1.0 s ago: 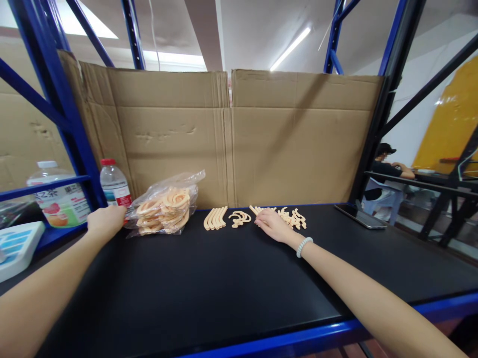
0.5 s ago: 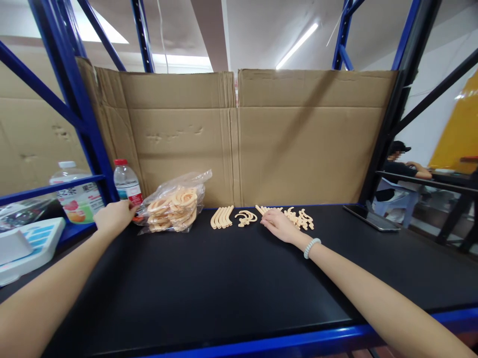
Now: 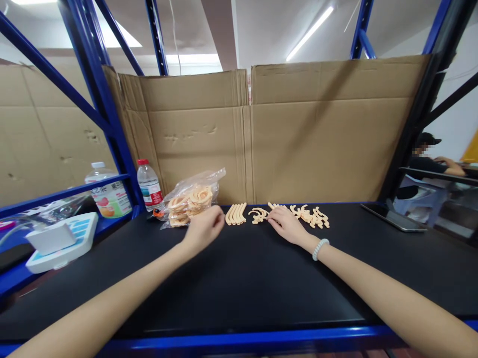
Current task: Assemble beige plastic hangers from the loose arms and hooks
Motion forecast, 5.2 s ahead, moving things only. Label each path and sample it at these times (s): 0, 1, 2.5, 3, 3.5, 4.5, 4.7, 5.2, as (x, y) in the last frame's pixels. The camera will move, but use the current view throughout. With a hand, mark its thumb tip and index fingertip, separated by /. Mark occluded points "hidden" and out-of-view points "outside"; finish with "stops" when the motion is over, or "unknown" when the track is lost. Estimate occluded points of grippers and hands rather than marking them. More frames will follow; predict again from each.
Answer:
beige plastic hanger arm: (229, 214) (224, 211) (236, 226) (232, 231) (235, 236) (234, 230) (239, 226) (235, 223)
beige plastic hanger hook: (264, 212) (266, 204) (266, 220) (262, 223) (262, 223) (261, 223) (259, 223) (254, 220)
left hand: (215, 215)/(214, 220) (227, 221)/(231, 222) (249, 239)/(242, 231) (250, 240)/(243, 238) (251, 242)/(244, 247) (253, 238)/(245, 228) (257, 243)/(249, 233) (254, 239)/(249, 234)
right hand: (269, 219)/(266, 223) (273, 199)/(268, 201) (256, 232)/(258, 233) (254, 234)/(258, 237) (253, 234)/(258, 237) (251, 236)/(257, 239) (251, 235)/(251, 235) (277, 219)/(273, 220)

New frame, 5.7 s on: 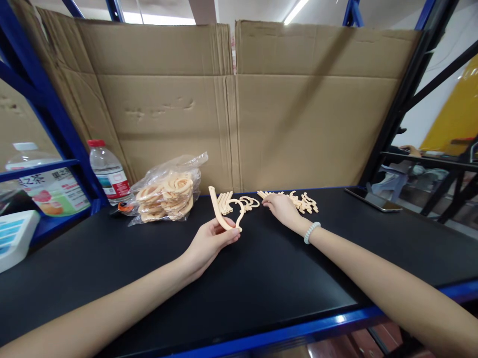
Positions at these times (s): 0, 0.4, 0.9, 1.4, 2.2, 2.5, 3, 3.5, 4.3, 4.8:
beige plastic hanger arm: (219, 215) (219, 215) (215, 216) (216, 222) (217, 220) (216, 219) (219, 218) (220, 224) (230, 230) (233, 232)
beige plastic hanger hook: (241, 209) (241, 209) (232, 215) (229, 224) (231, 223) (233, 217) (237, 212) (249, 209) (248, 212) (254, 215)
beige plastic hanger arm: (264, 197) (256, 190) (250, 195) (240, 211) (237, 216) (234, 213) (242, 213) (268, 230) (270, 226) (275, 229)
left hand: (242, 231)/(236, 226) (242, 232)/(235, 227) (240, 236)/(233, 226) (241, 240)/(235, 233) (240, 241)/(233, 234) (240, 240)/(233, 233) (241, 237)/(234, 233) (231, 229)/(226, 225) (221, 232)/(224, 234) (222, 233)/(225, 235)
right hand: (266, 203)/(262, 207) (269, 188)/(269, 191) (251, 215)/(253, 209) (240, 234)/(238, 227) (239, 238)/(238, 233) (237, 237)/(238, 232) (245, 229)/(246, 220) (284, 229)/(285, 227) (286, 226)/(286, 226) (294, 228)/(292, 228)

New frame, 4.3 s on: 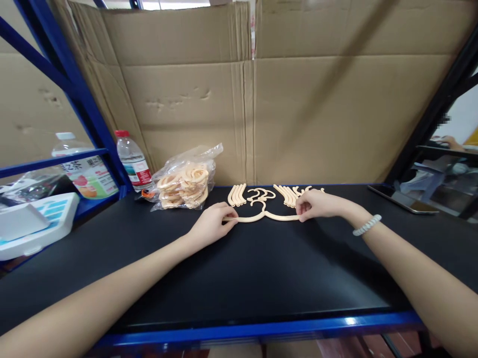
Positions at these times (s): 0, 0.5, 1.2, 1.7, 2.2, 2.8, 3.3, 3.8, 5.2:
beige plastic hanger arm: (230, 195) (230, 195) (230, 195) (230, 195) (230, 195) (230, 195) (230, 195) (230, 195) (252, 202)
beige plastic hanger hook: (270, 193) (270, 193) (270, 193) (270, 193) (270, 193) (270, 193) (270, 193) (268, 190) (282, 197)
left hand: (235, 220)/(238, 223) (236, 222)/(239, 224) (231, 218)/(236, 212) (230, 217)/(230, 214) (231, 216)/(231, 215) (229, 215)/(231, 214) (227, 212)/(229, 208) (225, 204)/(234, 200) (253, 212)/(250, 194)
right hand: (301, 220)/(301, 220) (310, 223)/(307, 222) (314, 218)/(307, 216) (309, 217)/(308, 214) (309, 215)/(311, 214) (305, 215)/(304, 214) (302, 206)/(302, 207) (274, 197)/(268, 195) (278, 201)/(273, 200)

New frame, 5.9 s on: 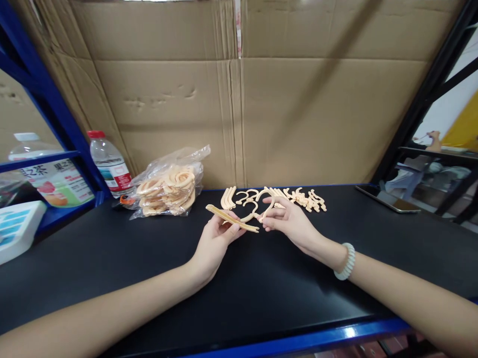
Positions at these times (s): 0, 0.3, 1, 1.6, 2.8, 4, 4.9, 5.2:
beige plastic hanger hook: (269, 203) (269, 206) (265, 205) (267, 209) (261, 206) (247, 211) (242, 216) (244, 218)
beige plastic hanger arm: (274, 197) (274, 197) (274, 197) (274, 197) (273, 197) (261, 204) (267, 203) (265, 210)
left hand: (244, 224)/(236, 220) (245, 224)/(237, 220) (249, 227)/(240, 224) (251, 230)/(243, 228) (255, 228)/(249, 224) (253, 230)/(247, 223) (257, 235)/(248, 226) (259, 237)/(250, 228)
right hand: (261, 222)/(264, 209) (259, 224)/(261, 223) (259, 224)/(264, 226) (256, 229)/(266, 228) (278, 199)/(275, 203) (276, 201)/(275, 199) (260, 229)/(260, 220) (259, 232)/(255, 223)

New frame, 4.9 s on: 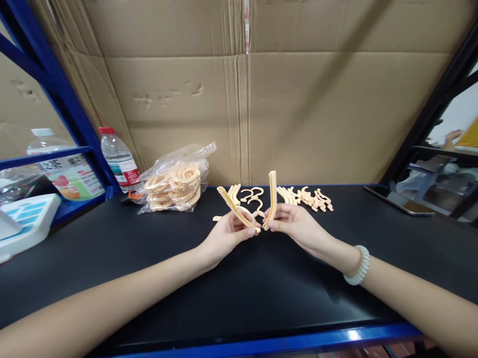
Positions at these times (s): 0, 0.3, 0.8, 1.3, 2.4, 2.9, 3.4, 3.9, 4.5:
beige plastic hanger arm: (236, 211) (240, 212) (242, 212) (241, 211) (229, 211) (234, 224) stops
beige plastic hanger hook: (247, 213) (250, 215) (257, 210) (258, 209) (263, 194) (259, 200) (259, 203) stops
beige plastic hanger arm: (273, 200) (270, 207) (271, 211) (268, 207) (278, 218) stops
left hand: (262, 232)/(253, 222) (264, 233)/(255, 224) (266, 235)/(258, 224) (264, 235)/(254, 227) (230, 212)/(226, 209) (229, 224)/(225, 222) (228, 220)/(227, 219) (103, 175)/(98, 179) (135, 193)/(132, 195)
right hand: (266, 225)/(266, 217) (264, 229)/(260, 220) (263, 232)/(262, 225) (261, 230)/(262, 226) (288, 215)/(289, 218) (288, 218)/(292, 221) (283, 223)/(281, 218) (283, 217)/(279, 215) (284, 216)/(280, 217)

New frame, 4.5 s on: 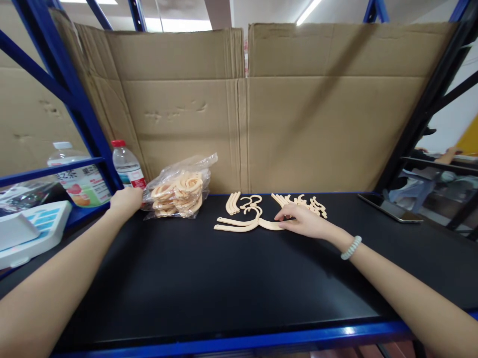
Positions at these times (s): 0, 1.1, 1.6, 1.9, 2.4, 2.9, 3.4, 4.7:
small orange and black device: hidden (142, 206) (138, 203) (136, 202) (132, 199) (134, 205) stops
left hand: (143, 200)/(140, 203) (141, 200)/(147, 198) (144, 204)/(149, 204) (136, 205)/(148, 204) (124, 200)/(135, 197) (127, 187)/(126, 187) (119, 221)/(114, 225) (227, 202)/(225, 199)
right hand: (280, 223)/(277, 224) (279, 223)/(276, 225) (280, 221)/(276, 221) (279, 220)/(275, 220) (280, 220)/(276, 220) (280, 220)/(276, 221) (280, 220)/(276, 221) (251, 200)/(250, 200)

